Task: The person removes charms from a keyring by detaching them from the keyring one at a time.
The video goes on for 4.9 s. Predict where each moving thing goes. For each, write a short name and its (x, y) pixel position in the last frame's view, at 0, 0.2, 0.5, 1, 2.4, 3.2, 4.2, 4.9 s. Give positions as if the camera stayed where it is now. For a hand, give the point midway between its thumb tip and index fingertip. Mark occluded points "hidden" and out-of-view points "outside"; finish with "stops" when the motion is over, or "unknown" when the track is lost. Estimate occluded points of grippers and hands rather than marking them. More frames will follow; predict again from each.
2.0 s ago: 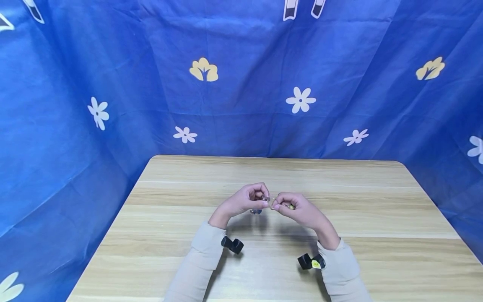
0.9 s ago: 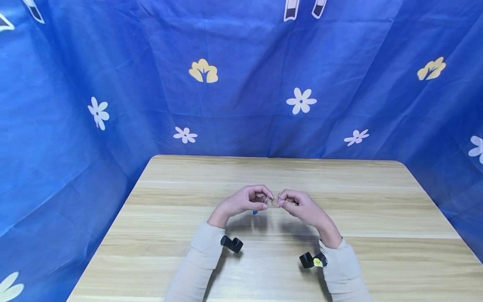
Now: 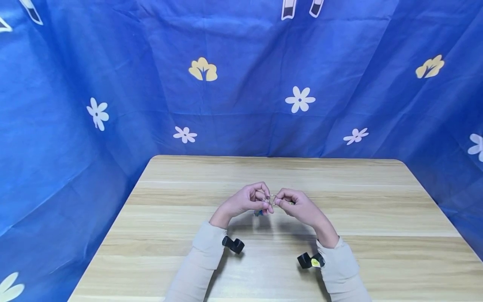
gray figure charm: hidden hidden hidden hidden (299, 202) (305, 213) (301, 204) (302, 200)
blue charm: (259, 213) (255, 210) (251, 206) (252, 207) (259, 207) (262, 214) (265, 208) (263, 209)
right hand: (263, 205) (263, 204) (262, 201) (265, 200) (284, 195) (296, 199) (289, 190) (291, 186)

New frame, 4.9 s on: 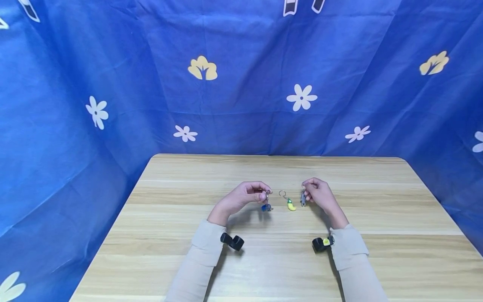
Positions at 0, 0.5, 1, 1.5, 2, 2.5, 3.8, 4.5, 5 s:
blue charm: (265, 208) (265, 208) (273, 206) (274, 208) (274, 208) (274, 207) (289, 207) (292, 208) (292, 210)
right hand: (292, 185) (293, 185) (295, 181) (283, 184) (270, 189) (263, 197) (265, 199) stops

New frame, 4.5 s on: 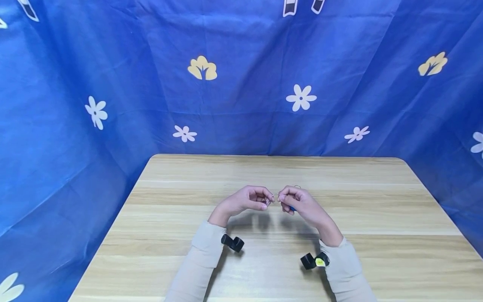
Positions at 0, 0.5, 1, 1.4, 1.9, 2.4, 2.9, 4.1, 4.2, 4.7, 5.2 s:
right hand: (268, 201) (267, 203) (263, 208) (262, 209) (260, 209) (262, 209) (266, 207) (265, 214) (263, 216) (261, 217) (264, 214)

